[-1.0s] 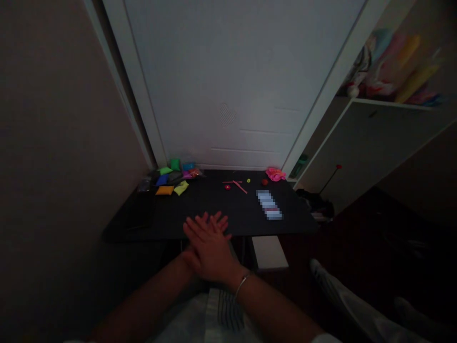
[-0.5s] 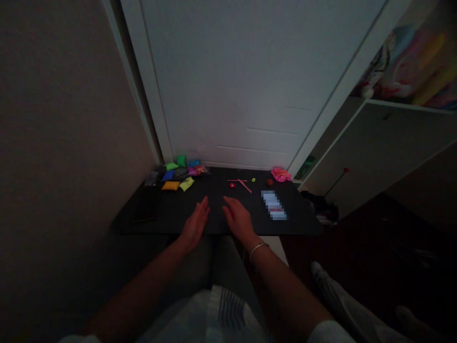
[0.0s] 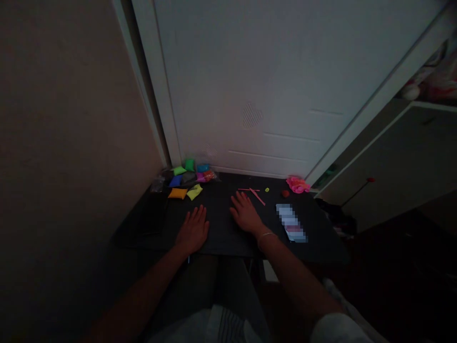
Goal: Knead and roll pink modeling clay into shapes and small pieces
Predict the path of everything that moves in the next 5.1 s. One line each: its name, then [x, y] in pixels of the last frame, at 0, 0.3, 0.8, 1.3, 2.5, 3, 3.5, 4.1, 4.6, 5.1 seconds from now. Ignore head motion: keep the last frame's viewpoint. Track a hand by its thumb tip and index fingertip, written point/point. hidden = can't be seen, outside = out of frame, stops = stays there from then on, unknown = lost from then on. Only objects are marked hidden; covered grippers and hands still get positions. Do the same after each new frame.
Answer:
right hand: [230, 212]/[230, 200] [218, 228]/[214, 213] [237, 236]/[235, 225] [222, 206]/[225, 196] [220, 222]/[231, 205] [220, 228]/[232, 210] [221, 220]/[233, 204] [221, 238]/[233, 218] stops

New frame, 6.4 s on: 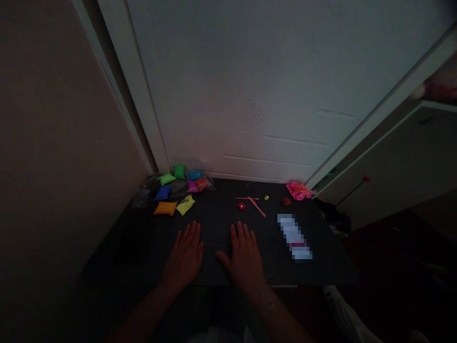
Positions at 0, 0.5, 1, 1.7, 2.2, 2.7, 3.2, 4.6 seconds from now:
pink clay roll: hidden [243, 245] [227, 236] hidden hidden [227, 230] hidden [228, 239]
left hand: [203, 244]/[202, 227] [225, 246]/[227, 225] [226, 242]/[229, 233] [253, 255]/[255, 237] [234, 240]/[238, 220] [219, 237]/[226, 227] [244, 238]/[238, 221] [211, 239]/[214, 224]
right hand: [218, 249]/[232, 226] [252, 247]/[252, 227] [232, 243]/[229, 233] [259, 240]/[256, 227] [259, 242]/[251, 229] [234, 238]/[230, 223] [265, 250]/[267, 232] [234, 210]/[235, 208]

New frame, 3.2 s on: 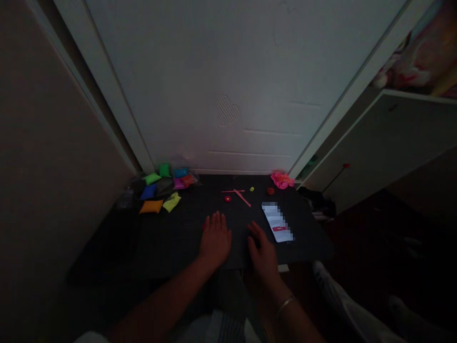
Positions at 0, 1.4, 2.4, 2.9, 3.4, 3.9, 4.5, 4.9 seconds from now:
pink clay roll: hidden [215, 232] hidden hidden hidden hidden [219, 237] [215, 243]
left hand: [231, 229]/[225, 214] [198, 233]/[201, 219] [190, 229]/[191, 214] [188, 228]/[189, 213] [187, 227]/[189, 213] [187, 227]/[188, 213] [188, 227]/[191, 215] [207, 246]/[207, 227]
right hand: [250, 238]/[251, 221] [220, 204]/[222, 202] [199, 216]/[207, 200] [197, 217]/[204, 205] [195, 219]/[203, 206] [195, 224]/[199, 210] [191, 233]/[196, 215] [226, 244]/[225, 226]

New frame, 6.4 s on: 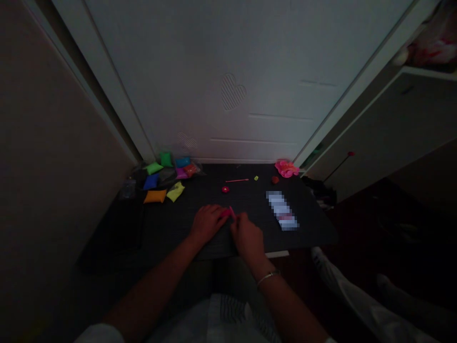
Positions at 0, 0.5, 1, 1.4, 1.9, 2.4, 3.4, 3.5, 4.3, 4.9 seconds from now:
pink plastic clay knife: [233, 213] [231, 214] [230, 214] [230, 215] [230, 218] [233, 215] [241, 209] [241, 208] [238, 194] [250, 194]
left hand: [227, 217]/[227, 211] [228, 217]/[227, 212] [228, 216]/[227, 211] [227, 217]/[228, 212] [227, 217]/[228, 213] [227, 218]/[227, 213] [227, 218]/[227, 210] [227, 216]/[226, 205] [214, 187]/[217, 188] [222, 186]/[220, 184]
right hand: [237, 220]/[238, 220] [232, 223]/[233, 224] [232, 223]/[233, 224] [233, 223]/[232, 225] [233, 226]/[231, 226] [233, 227]/[230, 226] [245, 213]/[242, 215] [246, 212]/[242, 215] [244, 198]/[242, 198] [218, 197]/[218, 186]

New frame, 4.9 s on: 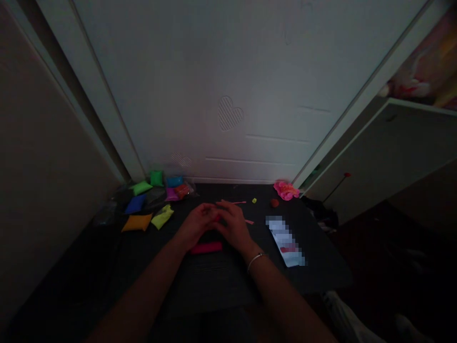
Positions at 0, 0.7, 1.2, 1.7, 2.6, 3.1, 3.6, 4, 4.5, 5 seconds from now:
small pink clay piece: [216, 218] [216, 224] [220, 224] [220, 224] [218, 227] [219, 220] stops
left hand: [217, 212]/[215, 209] [218, 221]/[217, 210] [219, 224]/[219, 209] [220, 223]/[219, 210] [220, 225]/[218, 210] [219, 221]/[219, 210] [219, 221]/[219, 217] [220, 223]/[221, 221] [220, 221]/[221, 221] [222, 224]/[224, 221]
right hand: [212, 225]/[213, 211] [214, 228]/[211, 216] [213, 229]/[211, 217] [214, 228]/[210, 217] [210, 238]/[209, 219] [213, 233]/[213, 213] [214, 230]/[214, 210] [215, 228]/[215, 218] [216, 228]/[214, 218] [218, 225]/[214, 215]

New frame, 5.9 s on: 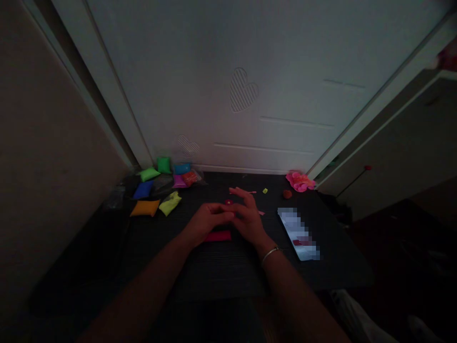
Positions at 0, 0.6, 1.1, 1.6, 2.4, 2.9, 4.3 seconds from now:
left hand: [233, 216]/[235, 212] [229, 211]/[230, 201] [231, 211]/[228, 200] [228, 207]/[228, 199] [228, 209]/[225, 197] [228, 213]/[222, 188] [224, 206]/[228, 204]

